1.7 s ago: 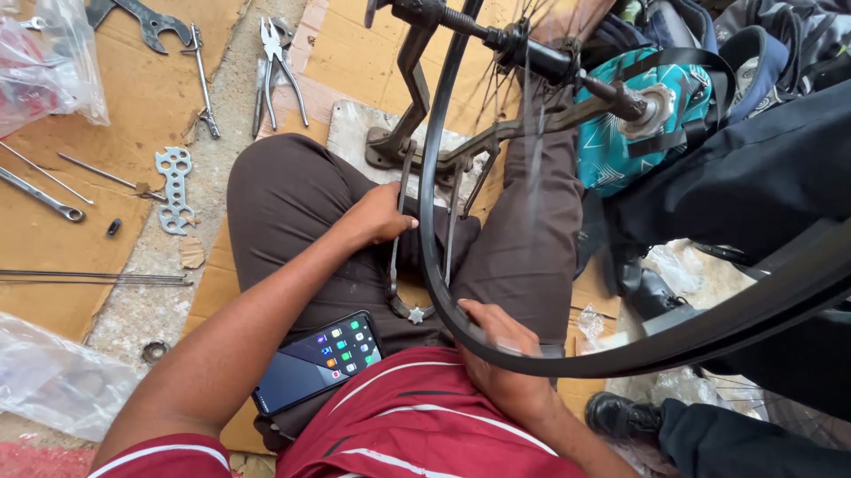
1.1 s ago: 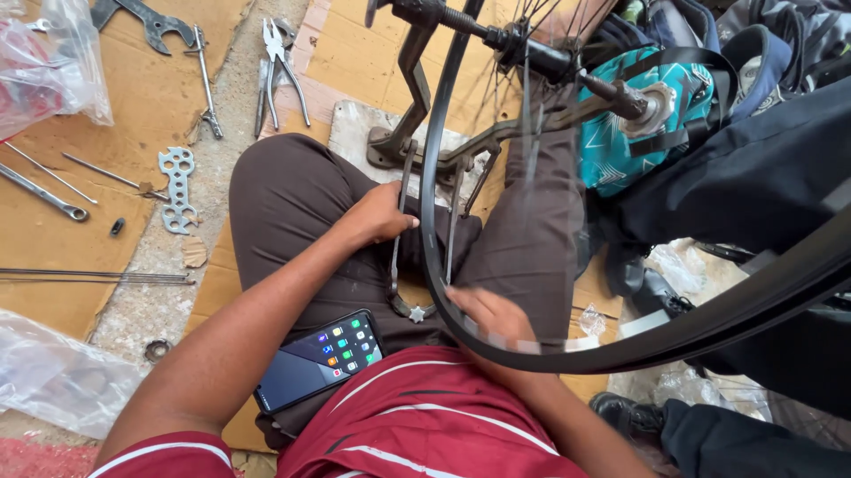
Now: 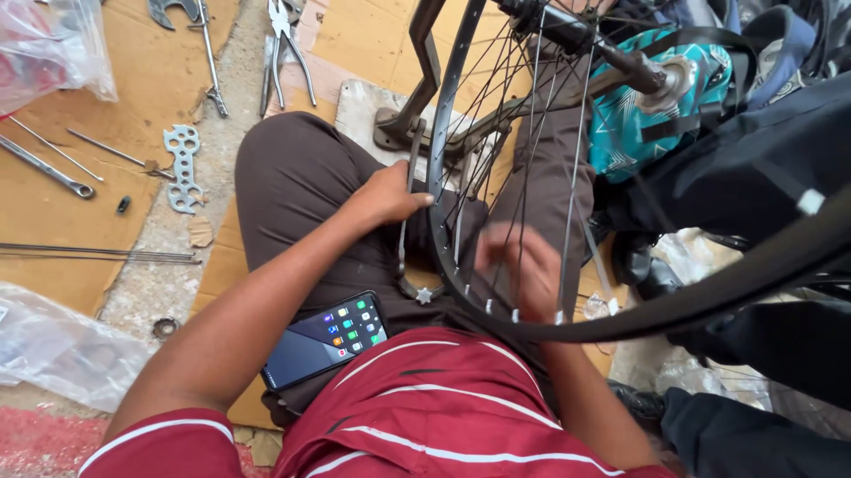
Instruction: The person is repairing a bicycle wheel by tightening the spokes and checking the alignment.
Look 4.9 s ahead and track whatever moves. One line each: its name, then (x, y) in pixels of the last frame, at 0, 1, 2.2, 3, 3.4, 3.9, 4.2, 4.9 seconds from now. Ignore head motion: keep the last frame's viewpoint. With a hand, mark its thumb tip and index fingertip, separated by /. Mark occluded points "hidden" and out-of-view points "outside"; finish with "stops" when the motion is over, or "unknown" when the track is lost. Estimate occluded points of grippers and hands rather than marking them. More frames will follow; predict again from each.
black spoked bicycle wheel: (565, 106) (541, 30) (555, 26) (566, 38) (540, 26) (536, 21) (537, 31) (527, 23)
left hand: (427, 200)/(407, 177) (427, 223)/(430, 204) (435, 242)/(441, 228) (448, 267)/(450, 260) (418, 205)/(433, 194) (445, 185)/(446, 167) (436, 242)/(436, 233) (428, 223)/(416, 214)
right hand: (510, 247)/(492, 237) (450, 191)/(450, 169) (460, 188)/(456, 179) (488, 189)/(466, 183) (462, 195)/(453, 183) (457, 190)/(448, 176) (445, 194)/(441, 176) (448, 206)/(439, 195)

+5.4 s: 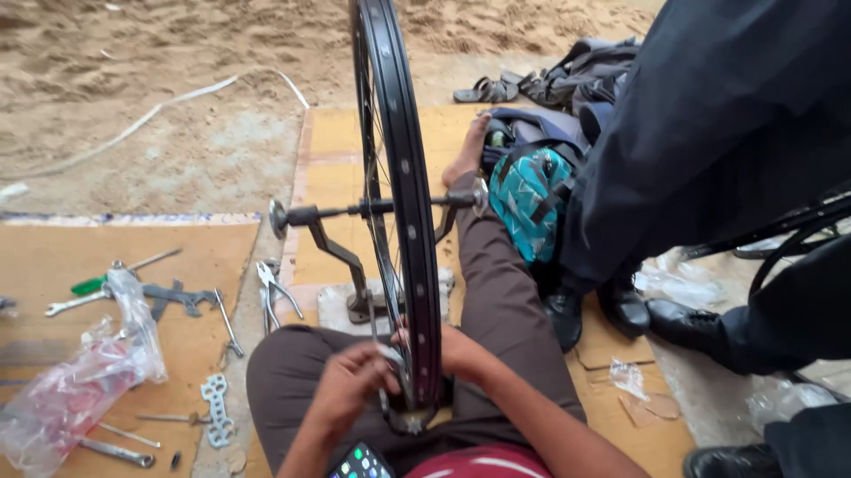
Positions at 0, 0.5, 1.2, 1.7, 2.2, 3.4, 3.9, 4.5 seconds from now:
black spoked bicycle wheel: (399, 206) (393, 214) (394, 215) (372, 209) (403, 194) (397, 235) (400, 241) (472, 241)
left hand: (392, 370)/(399, 365) (414, 387)/(412, 351) (409, 391)/(405, 370) unknown
right hand: (405, 334)/(396, 328) (404, 344)/(398, 339) (410, 357)/(404, 355) (406, 331)/(388, 330) (407, 338)/(397, 341) (437, 171)/(412, 169) (426, 329)/(428, 333) (421, 336)/(421, 338)

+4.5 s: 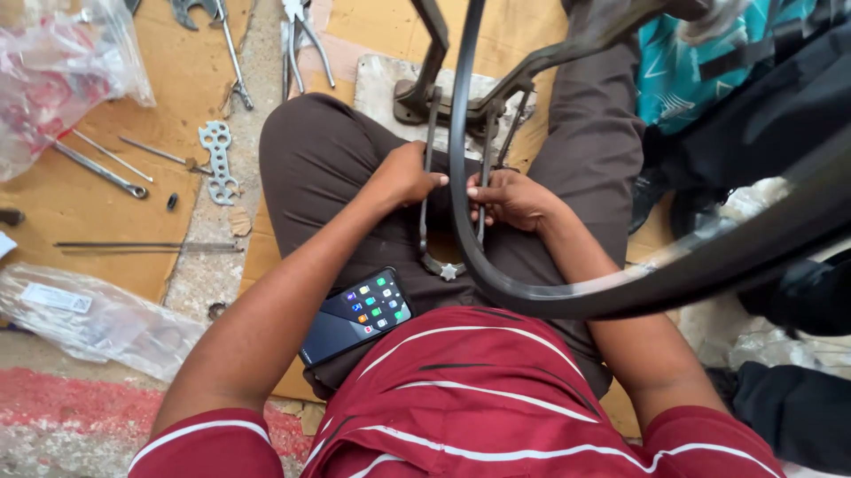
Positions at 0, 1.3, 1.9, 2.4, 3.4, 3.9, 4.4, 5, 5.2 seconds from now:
black spoked bicycle wheel: (598, 93) (397, 39) (396, 40) (397, 41) (386, 32) (384, 41) outside outside outside
small round metal spoke wrench: hidden hidden hidden hidden (396, 180) (446, 206) (476, 200) hidden hidden
left hand: (445, 182)/(426, 158) (453, 270)/(465, 233) (450, 267)/(461, 233) (446, 267)/(458, 231) (407, 182)/(407, 169) (443, 207)/(440, 189) (504, 208)/(480, 194) (515, 242)/(517, 226) (501, 223)/(498, 207)
right hand: (471, 190)/(469, 191) (442, 181)/(444, 183) (440, 181)/(442, 184) (439, 181)/(442, 184) (453, 195)/(469, 164) (456, 223)/(456, 191) (480, 238)/(478, 212) (532, 167)/(497, 152) (503, 177)/(478, 169)

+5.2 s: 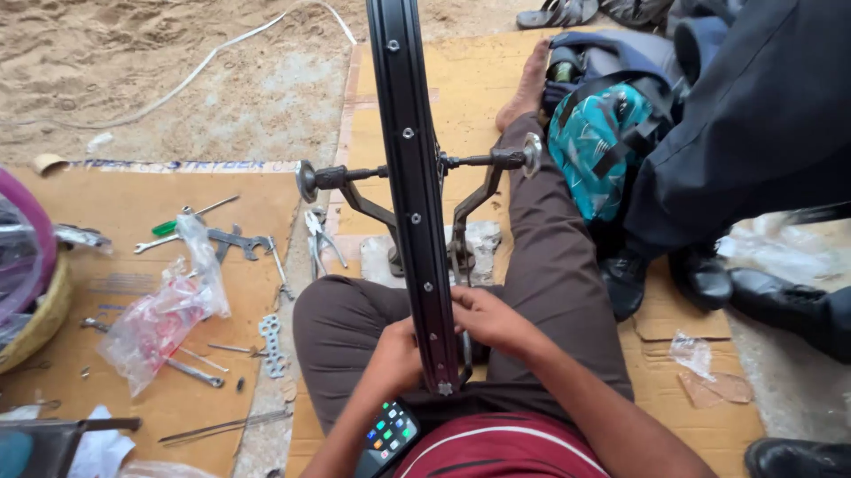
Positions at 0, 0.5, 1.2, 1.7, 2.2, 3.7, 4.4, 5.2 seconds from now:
black spoked bicycle wheel: (416, 166) (406, 182) (346, 227) (349, 238) (352, 247) (336, 234) (339, 239) (343, 245)
left hand: (448, 347)/(448, 334) (325, 199)/(328, 197) (314, 169)/(300, 174) (309, 243)/(329, 245) (389, 305)/(389, 293) (396, 378)/(401, 346) (395, 372)/(401, 345) (396, 368)/(399, 339)
right hand: (442, 311)/(428, 309) (438, 256)/(450, 282) (404, 245)/(401, 229) (419, 307)/(420, 313) stops

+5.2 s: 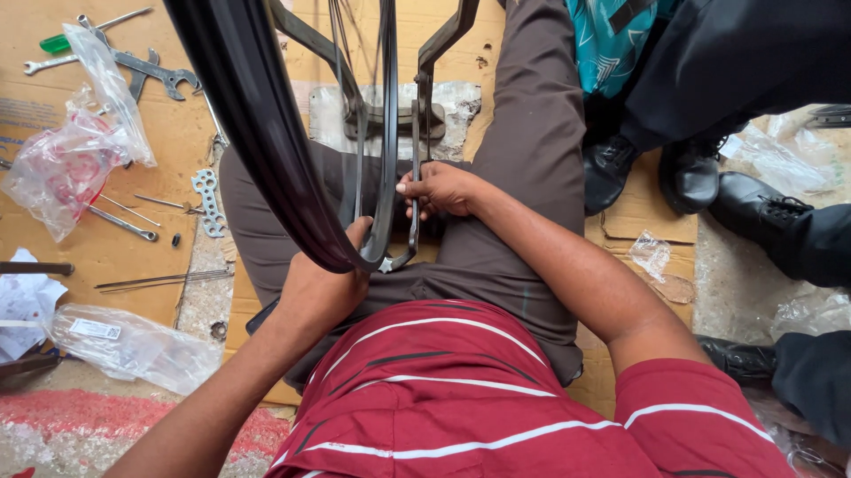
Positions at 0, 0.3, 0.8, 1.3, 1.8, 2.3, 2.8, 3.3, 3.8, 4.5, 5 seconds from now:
black spoked bicycle wheel: (303, 93) (305, 95) (304, 97) (303, 100) (303, 101) (306, 102) (303, 100) (283, 114) (275, 123) outside outside
small round metal spoke wrench: hidden hidden hidden hidden hidden hidden hidden (302, 211) (369, 215) (373, 223) (376, 229)
left hand: (363, 253)/(368, 222) (368, 256)/(371, 228) (369, 256)/(371, 228) (366, 255)/(370, 229) (365, 256)/(370, 226) (365, 255)/(369, 229) (362, 259)/(370, 229) (310, 212)/(315, 206) (361, 204)/(373, 189) (365, 247)/(385, 248) (380, 240)/(394, 222)
right hand: (399, 186)/(401, 190) (399, 186)/(402, 190) (398, 186)/(401, 189) (398, 187)/(400, 191) (397, 186)/(401, 191) (398, 185)/(399, 189) (397, 187)/(400, 192) (399, 179)/(403, 185) (389, 238)/(385, 223) (390, 266)/(378, 255) (404, 248)/(411, 229)

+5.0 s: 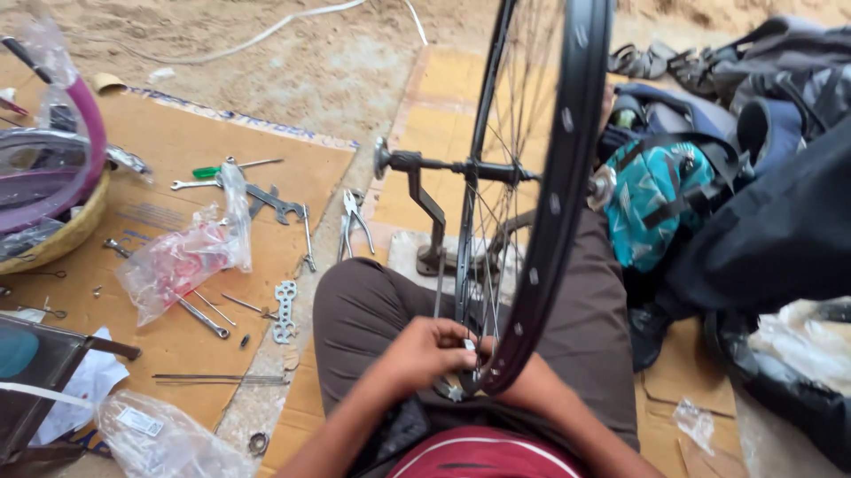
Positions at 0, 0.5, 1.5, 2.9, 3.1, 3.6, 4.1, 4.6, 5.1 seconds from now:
black spoked bicycle wheel: (519, 173) (551, 180) (557, 216) (581, 244) (574, 244) stops
left hand: (474, 357)/(483, 344) (428, 231)/(419, 215) (482, 153)/(469, 147) (493, 309)/(483, 295) stops
right hand: (477, 371)/(483, 355) (487, 301)/(486, 288) (558, 306)/(546, 320) (521, 374)/(510, 337) (533, 399)/(515, 361) (528, 390)/(514, 362) (528, 391)/(516, 360) (523, 386)/(514, 356) (518, 381)/(513, 356)

